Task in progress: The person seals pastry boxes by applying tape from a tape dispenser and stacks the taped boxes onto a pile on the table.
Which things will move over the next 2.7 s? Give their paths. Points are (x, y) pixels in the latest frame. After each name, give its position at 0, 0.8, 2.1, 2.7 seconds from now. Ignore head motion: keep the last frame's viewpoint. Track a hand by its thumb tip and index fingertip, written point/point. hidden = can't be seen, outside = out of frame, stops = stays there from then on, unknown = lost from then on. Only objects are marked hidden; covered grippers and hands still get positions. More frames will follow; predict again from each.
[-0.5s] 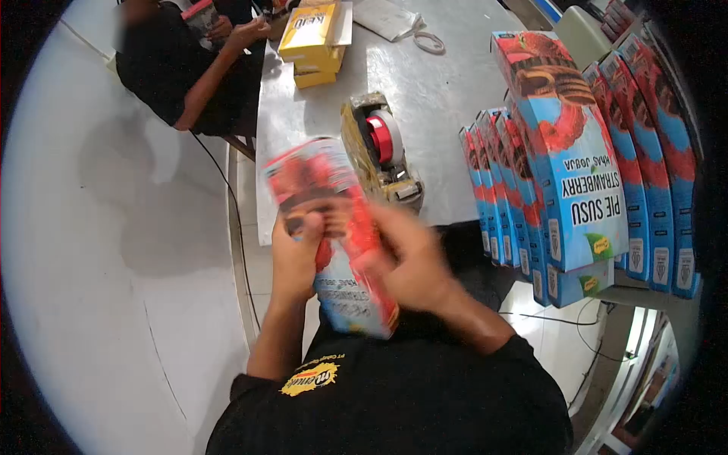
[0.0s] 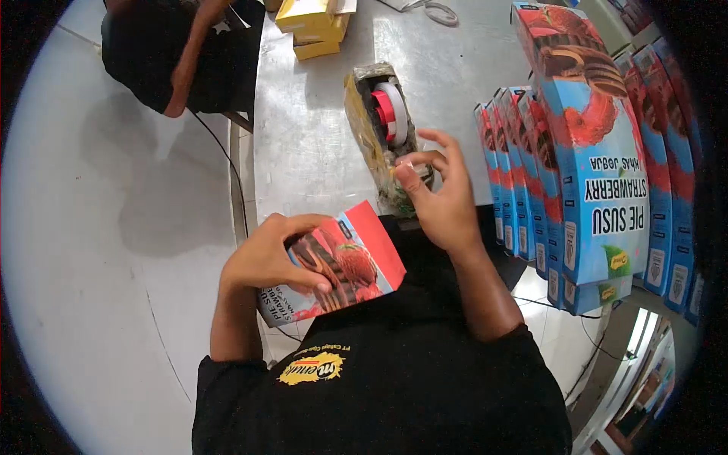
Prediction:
red and blue strawberry pie box: (330, 265) (447, 147) (447, 147) hidden
red and blue strawberry pie box: (589, 136) (301, 232) (559, 192) (571, 174)
left hand: (327, 290)/(332, 231) (256, 203)/(293, 194) (585, 218)/(551, 166) (622, 193)/(564, 114)
right hand: (400, 169)/(418, 141) (324, 274)/(343, 255) (481, 304)/(490, 298) (435, 326)/(435, 306)

